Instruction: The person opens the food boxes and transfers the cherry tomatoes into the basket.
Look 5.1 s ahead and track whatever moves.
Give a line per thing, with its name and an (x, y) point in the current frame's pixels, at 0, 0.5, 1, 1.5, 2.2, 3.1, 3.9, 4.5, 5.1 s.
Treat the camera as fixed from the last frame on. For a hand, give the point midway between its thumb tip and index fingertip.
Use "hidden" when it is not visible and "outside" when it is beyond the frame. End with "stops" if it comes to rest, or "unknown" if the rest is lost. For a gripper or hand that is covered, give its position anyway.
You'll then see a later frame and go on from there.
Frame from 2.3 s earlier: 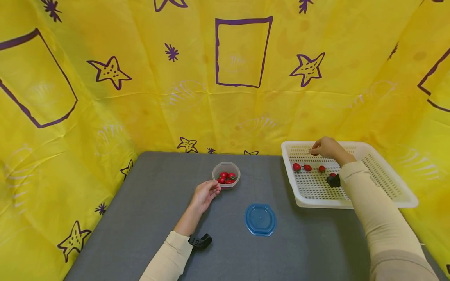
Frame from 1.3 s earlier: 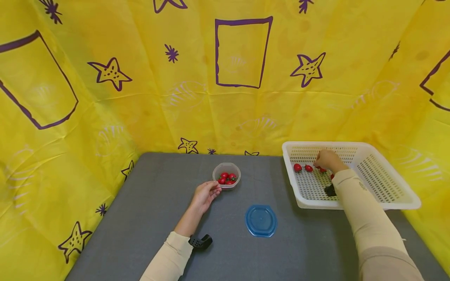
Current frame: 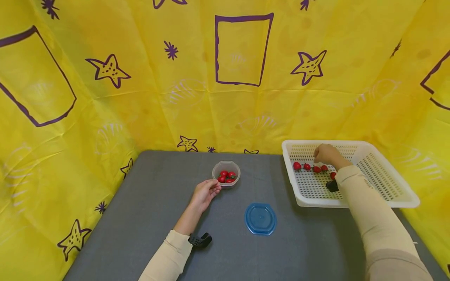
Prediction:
red cherry tomato: (229, 180) (229, 180) (229, 180) (229, 180) (229, 180) (229, 180) (226, 176) (224, 174) (231, 163)
right hand: (315, 161) (308, 148) (288, 144) (262, 150) (240, 160) (220, 175) (217, 180) (219, 179) (226, 168)

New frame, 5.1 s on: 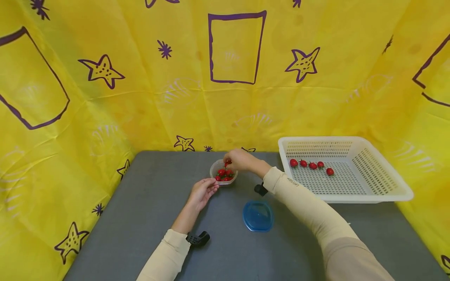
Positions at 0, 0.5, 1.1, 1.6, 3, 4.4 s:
red cherry tomato: (228, 162) (238, 155) (254, 144) (271, 139) (294, 153) (295, 174)
right hand: (222, 167) (234, 158) (250, 146) (268, 141) (291, 160) (292, 175)

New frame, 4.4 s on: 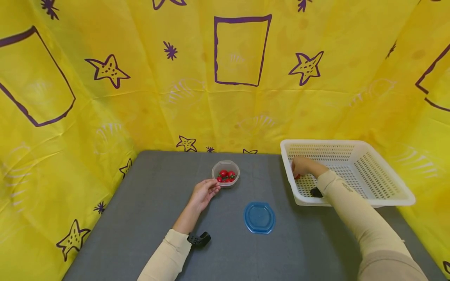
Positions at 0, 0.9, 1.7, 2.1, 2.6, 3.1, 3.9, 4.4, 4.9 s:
right hand: (294, 177) (292, 158) (265, 148) (252, 150) (243, 155) (235, 162) (224, 171) stops

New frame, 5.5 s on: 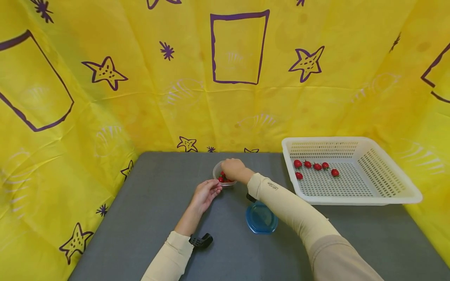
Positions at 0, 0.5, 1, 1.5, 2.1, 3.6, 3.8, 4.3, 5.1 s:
red cherry tomato: hidden hidden hidden hidden (226, 172) (259, 147) (267, 146) (283, 146) (300, 154)
right hand: (224, 175) (222, 174) (223, 177) (222, 179) (223, 174) (254, 151) (262, 149) (278, 148) (299, 160)

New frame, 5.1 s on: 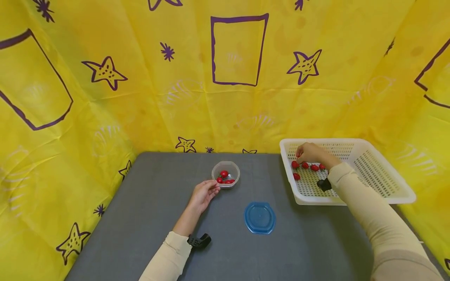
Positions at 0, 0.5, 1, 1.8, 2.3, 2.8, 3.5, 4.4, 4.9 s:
red cherry tomato: (298, 155) (307, 172) (308, 174) (312, 175) stops
right hand: (297, 161) (302, 174) (300, 176) (291, 153) (275, 146) (257, 146) (233, 155) (218, 174) (219, 175)

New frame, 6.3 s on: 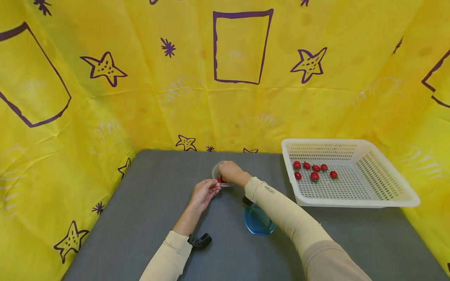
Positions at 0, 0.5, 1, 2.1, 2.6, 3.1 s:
red cherry tomato: hidden hidden hidden (239, 155) (258, 149) (280, 148)
right hand: (219, 176) (219, 176) (220, 176) (235, 159) (253, 153) (277, 150)

